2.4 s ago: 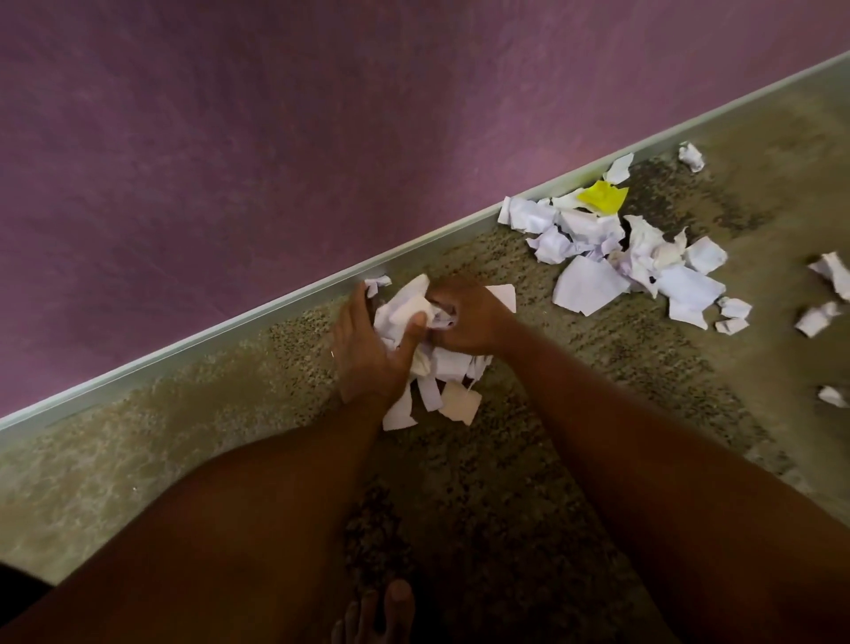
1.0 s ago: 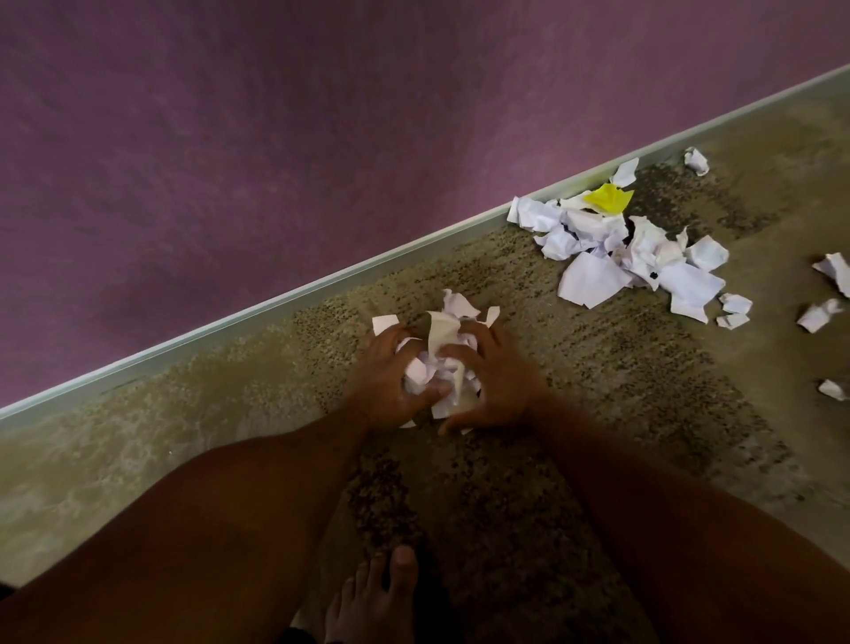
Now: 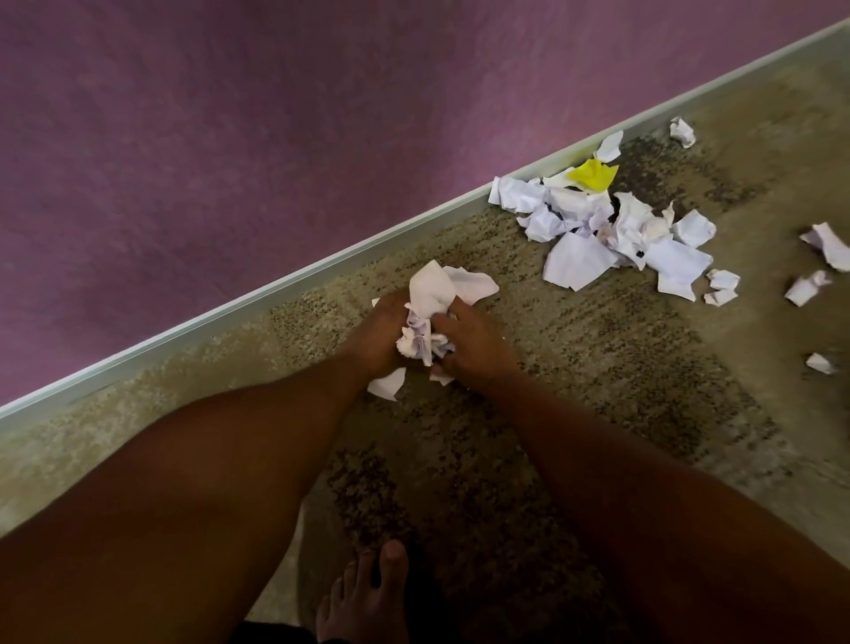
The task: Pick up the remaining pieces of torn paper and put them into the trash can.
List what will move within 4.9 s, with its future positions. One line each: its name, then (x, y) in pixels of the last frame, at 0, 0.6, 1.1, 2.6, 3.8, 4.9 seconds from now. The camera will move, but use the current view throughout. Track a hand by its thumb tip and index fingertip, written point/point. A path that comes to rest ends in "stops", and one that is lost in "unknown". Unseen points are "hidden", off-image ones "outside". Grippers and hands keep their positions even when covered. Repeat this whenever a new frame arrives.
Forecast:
bunch of torn white paper: (430, 316) (495, 309) (515, 311) outside hidden outside
left hand: (421, 335)/(418, 305) (457, 311)/(463, 276) (485, 314)/(490, 307) outside outside unknown
right hand: (431, 352)/(436, 341) (514, 342)/(509, 320) (542, 332)/(535, 314) outside unknown

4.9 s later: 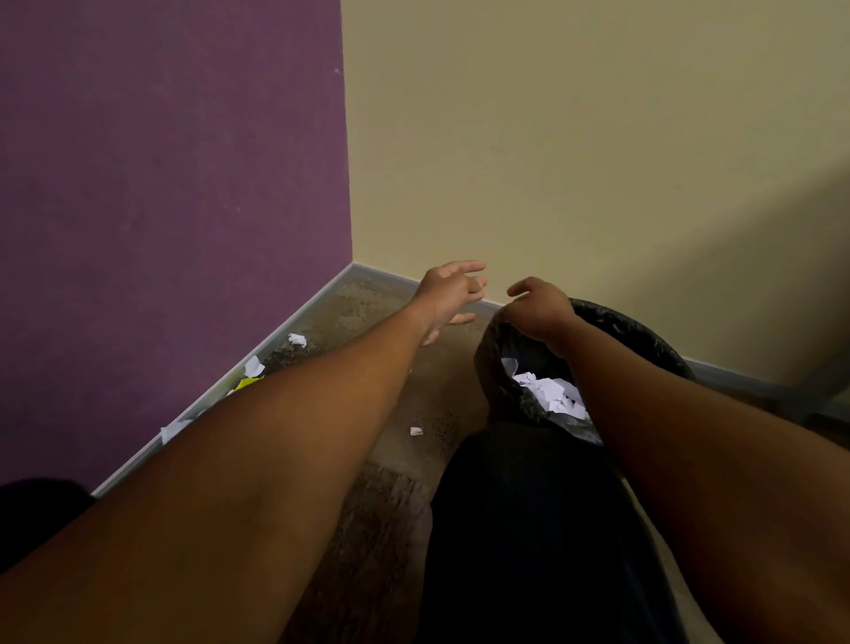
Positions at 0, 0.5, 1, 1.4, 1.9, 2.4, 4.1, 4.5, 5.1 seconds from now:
long white paper scrap: (115, 641) (115, 641) (115, 641) (115, 641) (115, 641) (115, 641) outside outside (148, 606)
small wad of white paper scraps: (196, 573) (196, 573) (196, 573) (196, 573) (189, 560) (174, 581) (156, 591) (156, 585) (182, 532)
left hand: (474, 288)/(485, 269) (337, 332)/(349, 315) (263, 402)/(274, 392) (232, 486)/(244, 472) (209, 520)/(221, 516) (148, 575)/(154, 578) (137, 636)/(116, 626) (135, 620)/(118, 597) (149, 593)/(136, 587)
right hand: (501, 311)/(509, 296) (343, 351)/(363, 330) (280, 438)/(297, 425) (239, 517)/(245, 498) (228, 559)/(219, 533) (187, 614)/(175, 551) (175, 594)/(155, 569) (179, 577)/(165, 564) (181, 544)/(187, 521)

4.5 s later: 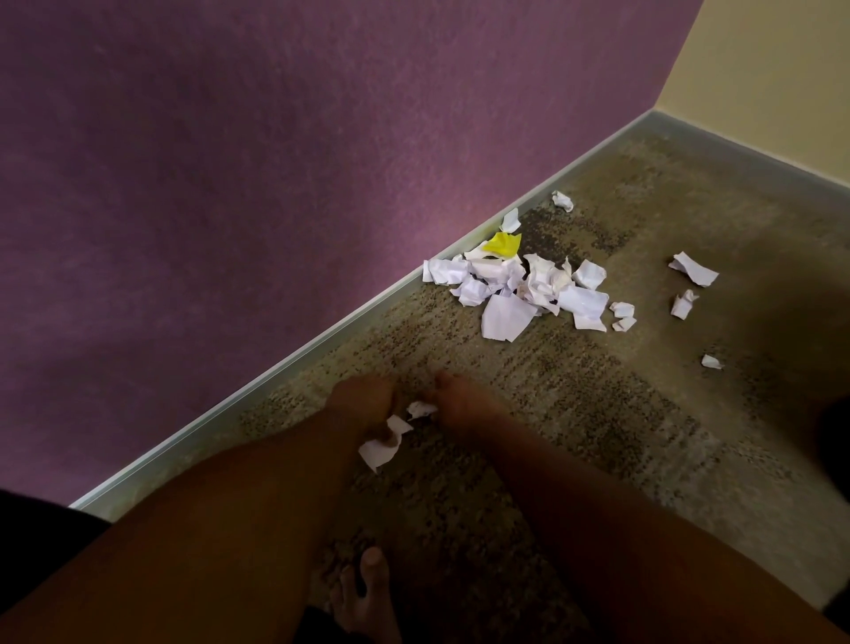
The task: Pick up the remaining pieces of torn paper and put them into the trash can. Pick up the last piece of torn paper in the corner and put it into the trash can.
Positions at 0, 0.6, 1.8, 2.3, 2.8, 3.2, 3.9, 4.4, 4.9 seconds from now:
long white paper scrap: (382, 446) (405, 420) (701, 175) outside outside hidden hidden hidden hidden
small wad of white paper scraps: (421, 410) (448, 372) (736, 175) outside outside hidden hidden hidden hidden
left hand: (399, 429)/(385, 401) (409, 411)/(396, 399) (724, 161)/(665, 161) outside outside outside (766, 143)/(789, 132) (655, 212)/(667, 207) (611, 231)/(611, 206)
right hand: (432, 409)/(418, 390) (442, 382)/(444, 361) (786, 202)/(778, 161) outside outside outside (791, 151)/(792, 164) (669, 247)/(688, 243) (640, 287)/(675, 238)

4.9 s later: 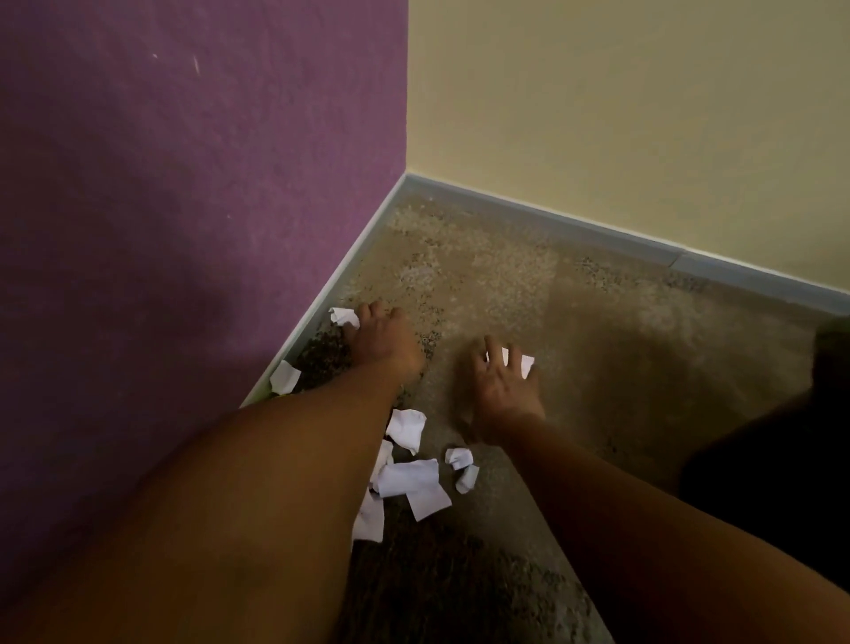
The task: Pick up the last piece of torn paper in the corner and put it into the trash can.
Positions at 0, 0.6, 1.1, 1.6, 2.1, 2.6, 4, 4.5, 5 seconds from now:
bunch of white and yellow torn paper: (396, 475) (396, 475) (396, 475) (353, 499) (372, 493) (394, 458) (792, 199) outside outside
left hand: (411, 352)/(400, 315) (377, 344)/(354, 309) (345, 385)/(315, 362) (303, 444)/(284, 438) (340, 455)/(346, 438) (370, 441)/(381, 430) (838, 177)/outside outside outside
right hand: (466, 416)/(479, 342) (471, 442)/(470, 350) (483, 440)/(504, 399) (489, 506)/(533, 447) (376, 495)/(409, 426) (402, 458)/(402, 425) (830, 257)/outside outside outside

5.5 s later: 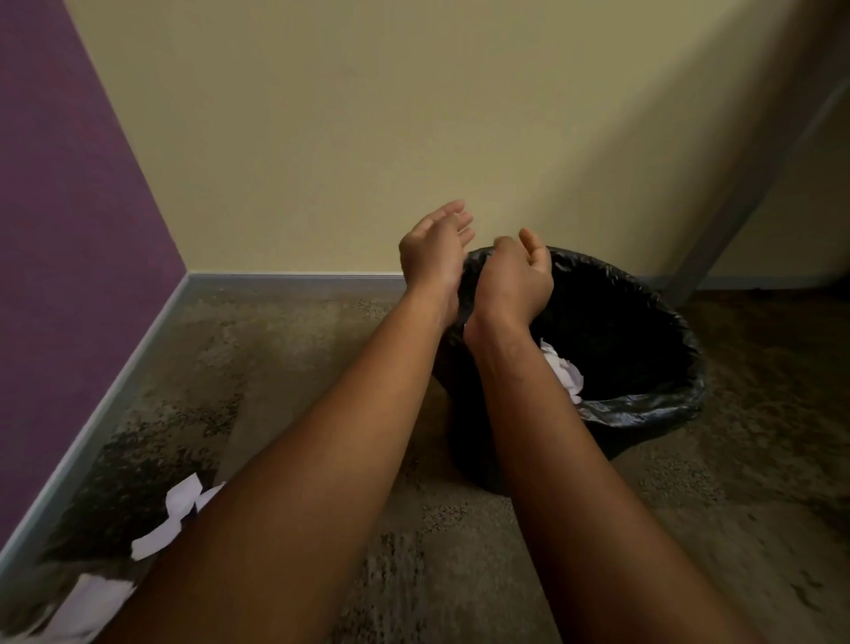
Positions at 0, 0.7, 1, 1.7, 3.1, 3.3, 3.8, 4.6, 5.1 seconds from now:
handful of torn white paper: (80, 611) (80, 611) (80, 611) (86, 628) (153, 608) (172, 578) (205, 467) (298, 323) (380, 257)
left hand: (456, 225)/(466, 208) (262, 342)/(270, 324) (204, 405)/(217, 386) (129, 548)/(97, 538) (134, 589)/(118, 606) (146, 548)/(138, 558) (193, 445)/(179, 425) (291, 285)/(299, 284) (363, 228)/(380, 219)
right hand: (495, 244)/(509, 224) (319, 331)/(337, 310) (272, 384)/(295, 362) (150, 543)/(161, 482) (199, 576)/(191, 566) (226, 527)/(216, 523) (244, 418)/(251, 411) (339, 293)/(347, 286) (419, 234)/(416, 227)

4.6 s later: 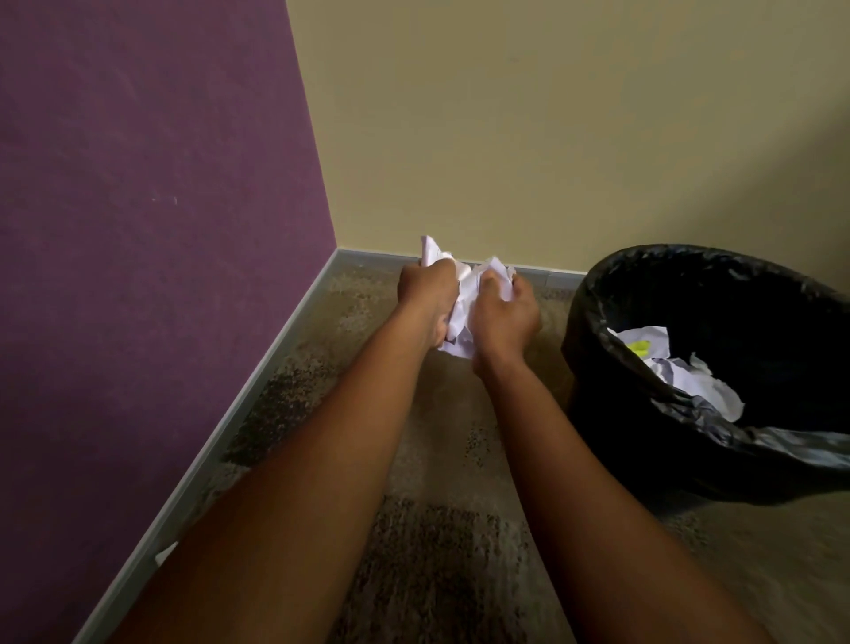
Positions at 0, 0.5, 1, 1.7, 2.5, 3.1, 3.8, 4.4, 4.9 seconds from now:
handful of torn white paper: (462, 299) (559, 243) (710, 244) (670, 357) (670, 357) (670, 357) hidden hidden hidden
small square paper scrap: (165, 554) (165, 554) (165, 554) (165, 554) (165, 554) (165, 554) (165, 554) (192, 543) (227, 522)
white paper scraps: hidden hidden (329, 480) (329, 480) (329, 480) (329, 480) (285, 490) (242, 507) (237, 512)
left hand: (448, 265)/(451, 265) (530, 215)/(549, 207) (687, 226)/(668, 231) (710, 250)/(699, 251) (494, 269)/(500, 251) (365, 375)/(373, 374) (264, 506)/(238, 484) (205, 555)/(197, 525) (233, 528)/(235, 519)
right hand: (491, 277)/(496, 271) (589, 225)/(585, 218) (737, 245)/(735, 235) (706, 264)/(714, 254) (507, 266)/(516, 253) (375, 397)/(391, 383) (303, 494)/(324, 465) (264, 515)/(277, 488) (259, 513)/(265, 487)

